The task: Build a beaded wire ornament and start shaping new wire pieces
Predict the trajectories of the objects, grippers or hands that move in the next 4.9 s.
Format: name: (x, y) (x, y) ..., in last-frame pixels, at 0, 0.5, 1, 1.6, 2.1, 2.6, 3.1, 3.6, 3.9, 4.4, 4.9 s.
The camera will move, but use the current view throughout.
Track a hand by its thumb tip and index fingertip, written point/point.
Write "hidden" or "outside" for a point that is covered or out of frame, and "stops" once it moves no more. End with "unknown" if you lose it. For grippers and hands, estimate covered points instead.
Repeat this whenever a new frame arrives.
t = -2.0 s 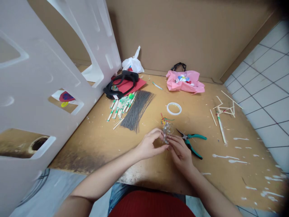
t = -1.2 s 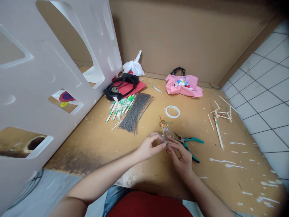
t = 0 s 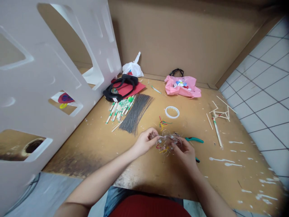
beaded wire ornament with colored ties: (168, 143) (169, 144) (167, 143) (154, 134) (153, 130) (146, 122) (150, 124) (150, 130) (153, 133) (157, 132) (159, 139)
left hand: (163, 138)/(158, 138) (162, 135)/(159, 135) (160, 135)/(159, 136) (147, 123)/(146, 128) (142, 118)/(141, 124) (132, 113)/(132, 117) (138, 115)/(138, 120) (148, 123)/(149, 126) (156, 130)/(155, 131) (156, 135)/(158, 134) (157, 139)/(160, 140)
right hand: (173, 144)/(173, 138) (171, 146)/(170, 137) (171, 144)/(168, 138) (174, 138)/(170, 134) (168, 125)/(165, 123) (170, 122)/(168, 123) (170, 123)/(170, 122) (172, 117)/(170, 116) (164, 129)/(161, 121) (163, 134)/(162, 135) (163, 138)/(160, 137)

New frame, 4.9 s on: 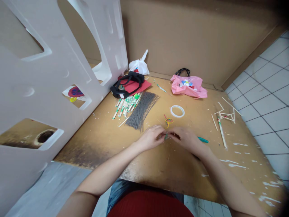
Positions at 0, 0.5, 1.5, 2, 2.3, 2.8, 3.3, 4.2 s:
beaded wire ornament with colored ties: (166, 136) (165, 136) (166, 144) (170, 148) (166, 149) (164, 148) (165, 151) (167, 150)
left hand: (164, 137)/(167, 137) (166, 134)/(168, 134) (165, 140)/(166, 141) (169, 142)/(169, 141) (170, 142)/(168, 139) (172, 142)/(167, 138) (170, 141)/(167, 140) (168, 144)/(170, 143)
right hand: (170, 135)/(167, 135) (173, 137)/(169, 135) (171, 139)/(171, 141) (174, 140)/(177, 144) (175, 142)/(177, 147) (174, 142)/(172, 141) (167, 147)/(166, 145) (171, 143)/(171, 144)

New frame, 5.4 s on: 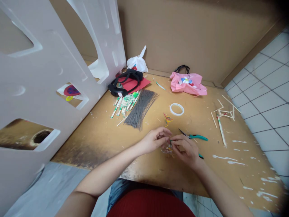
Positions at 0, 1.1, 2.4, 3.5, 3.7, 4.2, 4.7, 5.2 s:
beaded wire ornament with colored ties: (168, 147) (171, 145) (165, 152) (169, 145) (167, 147) (169, 151) stops
left hand: (171, 139)/(171, 136) (164, 140)/(166, 141) (174, 145)/(171, 145) (167, 139)/(171, 136) (167, 139)/(170, 136) (171, 144)/(170, 145) (171, 142)/(173, 139) (170, 141)/(171, 141)
right hand: (173, 144)/(172, 146) (182, 142)/(184, 144) (172, 146)/(172, 143) (174, 141)/(174, 142) (172, 142)/(172, 143) (170, 143)/(171, 142) (171, 142)/(172, 143) (172, 140)/(173, 140)

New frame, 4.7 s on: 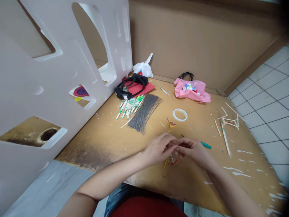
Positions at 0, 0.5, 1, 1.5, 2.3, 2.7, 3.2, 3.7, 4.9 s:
beaded wire ornament with colored ties: (173, 156) (174, 156) (177, 155) (175, 154) (176, 154) (178, 150) (175, 145) (174, 151) (166, 127)
left hand: (175, 148)/(177, 145) (173, 146)/(174, 147) (176, 152)/(175, 153) (173, 146)/(176, 145) (173, 148)/(174, 149) (172, 148)/(173, 148) (170, 137)/(171, 134) (173, 142)/(172, 144) (158, 121)/(158, 122)
right hand: (175, 148)/(175, 149) (176, 146)/(177, 146) (178, 147)/(181, 148) (179, 149)/(181, 150) (180, 150)/(180, 152) (184, 153)/(185, 153) (183, 144)/(182, 145) (184, 144)/(183, 143) (179, 126)/(177, 127)

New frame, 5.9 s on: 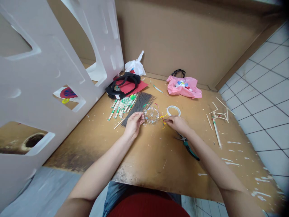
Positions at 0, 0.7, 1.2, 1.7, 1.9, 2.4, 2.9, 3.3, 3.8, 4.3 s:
beaded wire ornament with colored ties: (152, 115) (153, 116) (158, 121) (159, 125) (159, 128) (159, 131) (159, 130) (159, 129) (159, 133) (160, 139)
left hand: (142, 113)/(142, 114) (145, 113)/(145, 114) (154, 120)/(153, 120) (156, 125)/(159, 124) (157, 127)/(161, 125) (159, 130)/(159, 124) (158, 130)/(158, 127) (157, 130)/(159, 128) (158, 130)/(159, 130) (161, 130)/(160, 131)
right hand: (168, 121)/(167, 122) (170, 123)/(170, 121) (165, 125)/(164, 125) (161, 124)/(160, 126) (162, 125)/(161, 127) (159, 127)/(160, 130) (159, 127)/(159, 130) (160, 128)/(159, 130) (162, 130)/(163, 133) (163, 130)/(162, 133)

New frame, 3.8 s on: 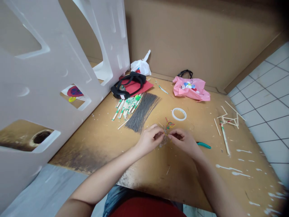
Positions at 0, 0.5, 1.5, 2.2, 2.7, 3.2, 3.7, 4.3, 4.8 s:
beaded wire ornament with colored ties: (164, 138) (165, 145) (166, 141) (166, 140) (165, 143) (163, 147) (163, 142) (164, 142) (169, 145)
right hand: (168, 135)/(168, 138) (169, 135)/(168, 138) (167, 137)/(167, 137) (168, 136)/(170, 135) (168, 137)/(170, 137) (169, 137)/(166, 137) (170, 137)/(168, 138) (171, 140)/(172, 142) (175, 141)/(179, 142)

